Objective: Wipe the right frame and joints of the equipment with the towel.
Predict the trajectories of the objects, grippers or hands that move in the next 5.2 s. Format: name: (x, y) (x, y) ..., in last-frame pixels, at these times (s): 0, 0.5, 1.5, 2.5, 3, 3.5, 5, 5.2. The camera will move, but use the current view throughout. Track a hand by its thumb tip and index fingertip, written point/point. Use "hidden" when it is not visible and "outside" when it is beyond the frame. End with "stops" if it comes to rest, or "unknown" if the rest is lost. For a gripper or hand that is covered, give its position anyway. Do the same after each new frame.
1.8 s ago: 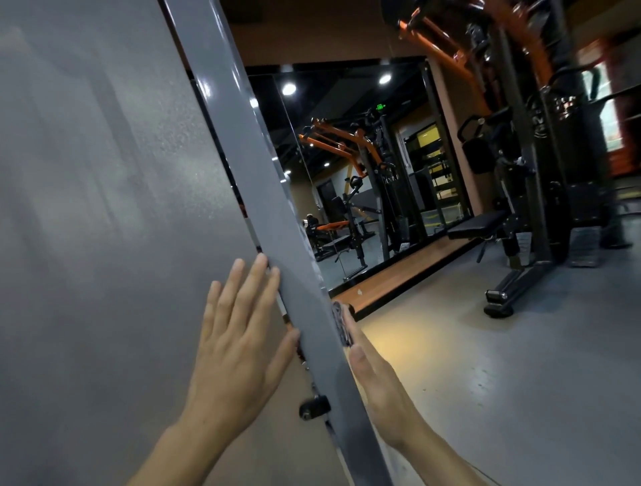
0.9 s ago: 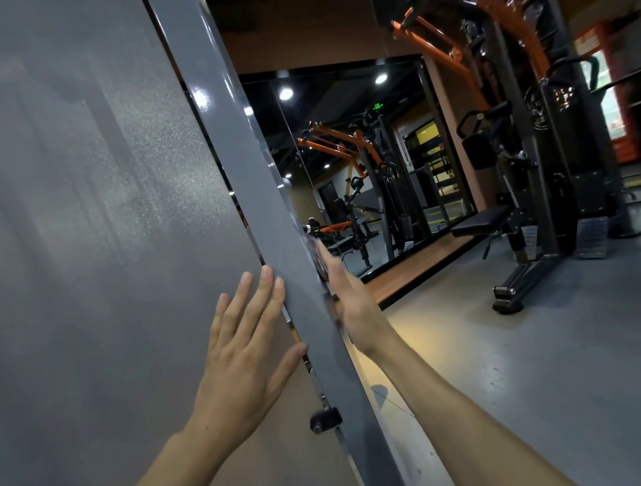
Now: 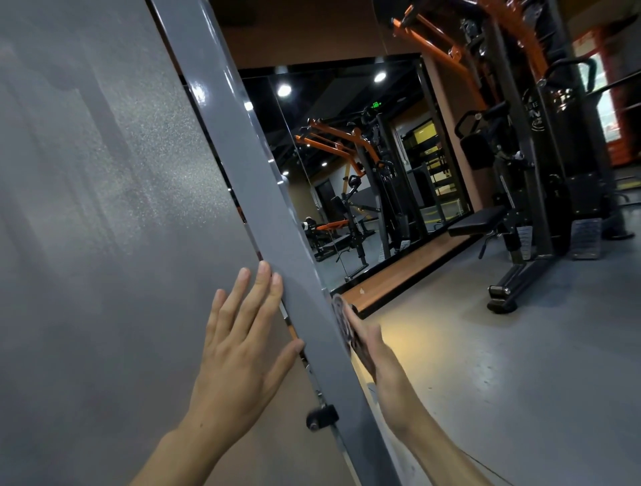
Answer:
small purple towel: (344, 323) (306, 259) (304, 277) (328, 348) (309, 277) (294, 219) (298, 153) (288, 206)
left hand: (298, 338)/(275, 275) (299, 338)/(274, 275) (298, 338)/(276, 276) (299, 341)/(272, 276) (265, 260)/(243, 209) (246, 209)/(228, 158) (169, 127)/(199, 116) (162, 118)/(187, 124)
right hand: (369, 319)/(335, 298) (321, 278)/(315, 237) (302, 299)/(313, 247) (315, 396)/(337, 319) unknown

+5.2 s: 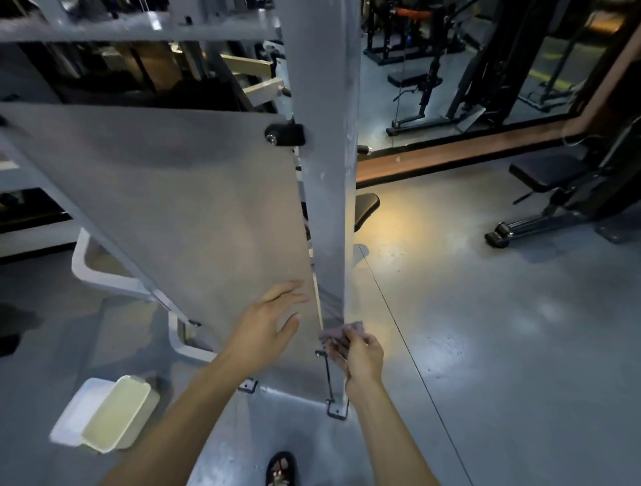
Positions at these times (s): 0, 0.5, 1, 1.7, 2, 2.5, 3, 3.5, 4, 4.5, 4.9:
small purple towel: (343, 335) (332, 306) (328, 323) (329, 278) (329, 281) (328, 260) (325, 249) (320, 227) (325, 233) (331, 212) (315, 218)
left hand: (297, 316)/(306, 300) (285, 296)/(296, 278) (280, 290)/(292, 274) (287, 261)/(299, 253) (291, 261)/(303, 253) (286, 257)/(294, 249) (281, 247)/(290, 240) (273, 242)/(281, 232) (266, 237)/(273, 231) (264, 223)/(271, 213) (266, 214)/(275, 196)
right hand: (344, 329)/(343, 329) (341, 301)/(336, 302) (337, 323)/(330, 317) (337, 277)/(340, 280) (338, 278)/(338, 282) (339, 259)/(338, 264) (338, 246)/(338, 251) (328, 225)/(331, 229) (331, 229)/(333, 236) (340, 202)/(342, 207) (324, 209)/(321, 209)

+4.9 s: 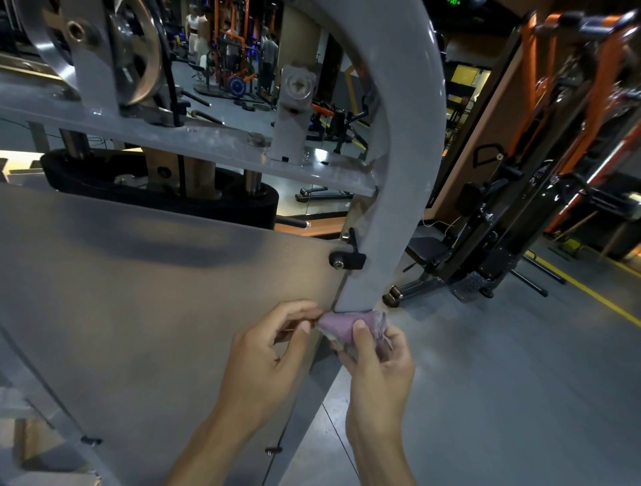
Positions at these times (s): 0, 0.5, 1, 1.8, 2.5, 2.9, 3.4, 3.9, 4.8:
small purple towel: (351, 328) (352, 324) (334, 359) (333, 414) (330, 402) (340, 370) (347, 353) (361, 333) (369, 344)
left hand: (303, 324)/(317, 308) (307, 329)/(321, 314) (303, 342)/(319, 335) (312, 363)/(328, 360) (303, 382)/(325, 376) (301, 382)/(323, 376) (306, 381)/(327, 376) (313, 377)/(338, 366) (315, 365)/(337, 362)
right hand: (358, 319)/(359, 320) (361, 312)/(363, 318) (336, 352)/(342, 357) (326, 418)/(332, 424) (332, 392)/(329, 397) (343, 365)/(340, 362) (351, 341)/(346, 349) (364, 320)/(364, 327) (371, 328)/(370, 330)

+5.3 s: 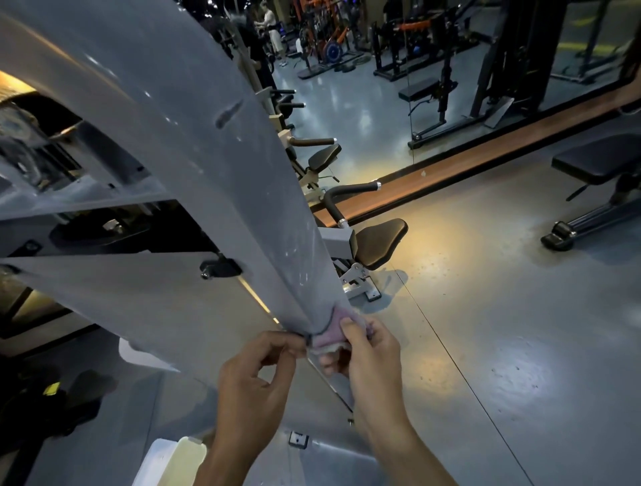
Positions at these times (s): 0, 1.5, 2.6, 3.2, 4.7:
small purple towel: (335, 330) (385, 375) (369, 345) (338, 286) (306, 212)
left hand: (288, 352)/(301, 351) (328, 395)/(348, 390) (338, 383)/(355, 385) (308, 363)/(325, 360) (294, 340)/(302, 346)
right hand: (344, 318)/(337, 328) (385, 380)/(378, 375) (369, 353)/(370, 331) (342, 297)/(349, 266) (312, 232)/(312, 188)

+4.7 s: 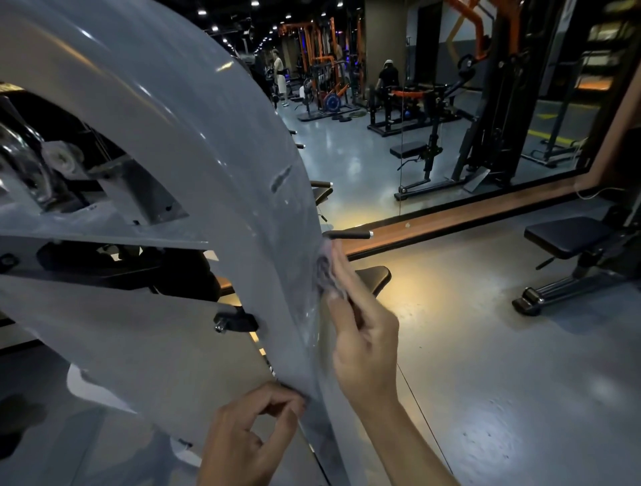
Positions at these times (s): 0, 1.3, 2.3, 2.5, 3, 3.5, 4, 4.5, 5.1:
small purple towel: (327, 271) (343, 366) (335, 378) (323, 330) (321, 316) (320, 306) (317, 304) (325, 322) (293, 315)
left hand: (296, 404)/(303, 412) (296, 405)/(301, 411) (295, 406)/(299, 413) (294, 405)/(300, 412) (295, 407)/(300, 411) (292, 411)/(299, 410) (295, 408)/(300, 410) (275, 405)/(281, 414) (229, 385)/(236, 361)
right hand: (331, 292)/(336, 249) (349, 348)/(343, 361) (338, 347)/(336, 364) (334, 306)/(328, 323) (337, 290)/(327, 305) (331, 280)/(323, 300) (329, 277)/(322, 297) (332, 290)/(327, 312) (273, 299)/(284, 292)

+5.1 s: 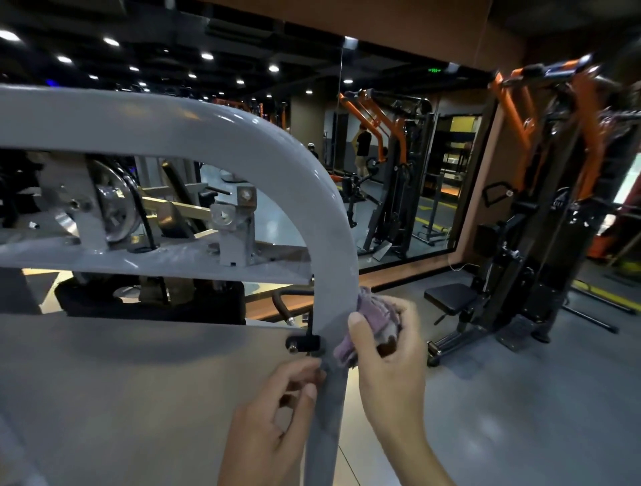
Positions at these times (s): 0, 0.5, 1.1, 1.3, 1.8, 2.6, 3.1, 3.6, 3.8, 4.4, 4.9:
small purple towel: (371, 325) (336, 353) (334, 353) (334, 293) (334, 272) (331, 354) (327, 342) (326, 340) (296, 334) (282, 330) (149, 329)
left hand: (314, 385)/(323, 364) (303, 365)/(317, 355) (305, 363)/(311, 363) (306, 363)/(312, 361) (308, 364)/(313, 360) (305, 363)/(313, 359) (304, 366)/(301, 354) (297, 372)/(291, 375) (302, 369)/(292, 371) (238, 393)/(233, 390) (171, 413)/(165, 412)
right hand: (354, 316)/(364, 311) (342, 366)/(332, 338) (339, 363)/(327, 341) (347, 305)/(333, 280) (343, 280)/(334, 257) (332, 355)/(323, 342) (336, 343)/(324, 326) (336, 354)/(324, 331) (309, 347)/(290, 322) (290, 347)/(278, 321) (170, 352)/(155, 333)

